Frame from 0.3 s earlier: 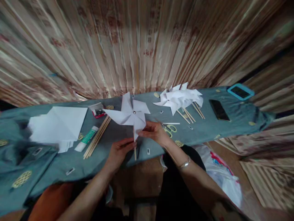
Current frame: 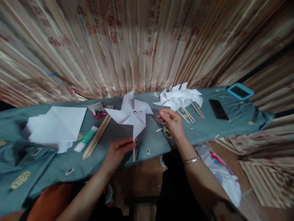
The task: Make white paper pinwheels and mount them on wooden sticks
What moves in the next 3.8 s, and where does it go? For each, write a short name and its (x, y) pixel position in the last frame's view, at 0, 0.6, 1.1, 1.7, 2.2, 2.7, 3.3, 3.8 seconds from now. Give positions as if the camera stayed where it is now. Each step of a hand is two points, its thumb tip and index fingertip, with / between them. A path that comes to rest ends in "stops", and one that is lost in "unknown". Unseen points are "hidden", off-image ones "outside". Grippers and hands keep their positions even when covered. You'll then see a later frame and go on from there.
white paper pinwheel on a wooden stick: (135, 114) (138, 115) (139, 115) (139, 115) (136, 114) (137, 111) (150, 121) (151, 121)
left hand: (138, 144)/(136, 139) (139, 145)/(137, 141) (139, 145)/(137, 141) (139, 144)/(137, 141) (138, 144)/(137, 140) (141, 142)/(140, 139) (144, 152)/(145, 148) (143, 151)/(144, 148)
right hand: (158, 113)/(157, 112) (155, 117)/(156, 111) (158, 114)/(159, 109) (151, 120)/(151, 117) (146, 125)/(145, 119) (139, 132)/(138, 126) (174, 105)/(158, 108) (167, 113)/(159, 109)

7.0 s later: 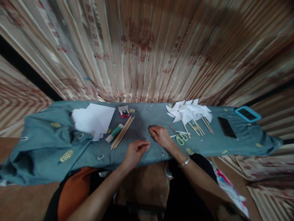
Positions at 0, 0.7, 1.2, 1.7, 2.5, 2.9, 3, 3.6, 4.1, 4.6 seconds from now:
square sheet of white paper: (100, 117) (100, 117) (100, 117) (101, 119) (146, 120) (148, 139) (148, 139) (146, 135) (143, 135) (143, 136)

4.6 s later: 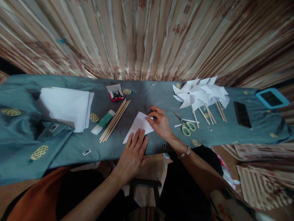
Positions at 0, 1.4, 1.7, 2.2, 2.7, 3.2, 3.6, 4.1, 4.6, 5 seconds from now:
square sheet of white paper: (140, 125) (140, 124) (142, 124) (142, 124) (143, 125) (144, 127) (151, 127) (150, 127) (153, 123) (160, 128)
left hand: (147, 155)/(148, 138) (147, 154)/(145, 136) (145, 153)/(146, 136) (132, 158)/(136, 142) (129, 164)/(132, 147) (132, 161)/(132, 145) (140, 153)/(140, 138) (147, 142)/(149, 127) (155, 145)/(163, 132) (158, 149)/(168, 136)
right hand: (146, 118)/(147, 118) (147, 129)/(150, 115) (162, 123)/(166, 111) (165, 123)/(167, 112) (170, 123)/(167, 112) (162, 132)/(160, 121) (167, 129)/(167, 120) (166, 139)/(165, 127) (169, 131)/(166, 124) (176, 127)/(172, 128)

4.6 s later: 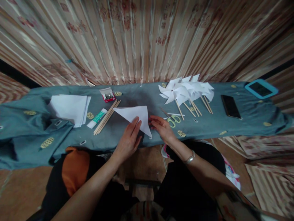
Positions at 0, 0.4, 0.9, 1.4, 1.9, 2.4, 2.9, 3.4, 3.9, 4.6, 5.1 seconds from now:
square sheet of white paper: (138, 117) (143, 120) (145, 119) (136, 130) (136, 132) (136, 134) (137, 120) (135, 116) (129, 121) (133, 120) (137, 125)
left hand: (140, 135)/(142, 121) (142, 138)/(145, 124) (139, 132)/(136, 117) (131, 121)/(130, 121) (129, 119)/(129, 121) (130, 120)/(129, 122) (143, 133)/(128, 114) (137, 126)/(129, 113) (126, 119)/(127, 118) (126, 120)/(128, 116) (124, 132)/(133, 125)
right hand: (150, 122)/(150, 117) (153, 117)/(153, 120) (152, 116)/(153, 123) (142, 129)/(140, 131) (147, 122)/(144, 126) (144, 126)/(143, 128) (146, 118)/(144, 120) (144, 110)/(142, 118) (142, 115)/(141, 108) (138, 133)/(133, 129) (144, 138)/(138, 134)

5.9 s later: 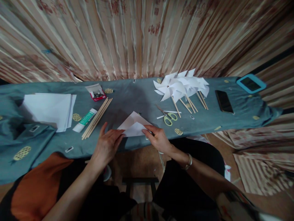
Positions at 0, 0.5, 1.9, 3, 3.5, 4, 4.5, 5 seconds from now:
left hand: (125, 135)/(127, 135) (126, 134)/(129, 124) (140, 142)/(138, 127) (141, 143)/(138, 128) (126, 146)/(124, 129) (116, 152)/(112, 134) (137, 143)/(140, 133) (130, 132)/(123, 115)
right hand: (143, 131)/(139, 130) (142, 124)/(141, 120) (142, 121)/(142, 115) (142, 129)/(146, 115) (156, 128)/(158, 115) (158, 129)/(158, 117) (170, 118)/(168, 111) (147, 127)/(146, 115)

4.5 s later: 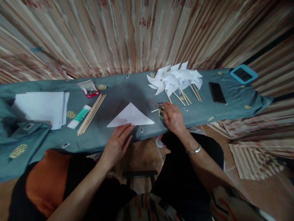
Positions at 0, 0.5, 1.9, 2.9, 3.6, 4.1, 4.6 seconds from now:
square sheet of white paper: (131, 117) (131, 117) (130, 126) (129, 126) (121, 94) (118, 104) (117, 97)
green-handled scissors: (160, 109) (160, 109) (160, 109) (160, 110) (152, 85) (138, 96) (137, 94)
left hand: (131, 136)/(134, 127) (124, 126)/(116, 109) (120, 140)/(123, 131) (132, 141)/(130, 146) (108, 109)/(107, 107) (107, 113)/(106, 110) (108, 107)/(112, 104)
right hand: (163, 111)/(161, 104) (141, 121)/(140, 109) (138, 143)/(135, 123) (164, 112)/(164, 108) (152, 89)/(150, 88) (134, 103)/(136, 97) (129, 100)/(134, 96)

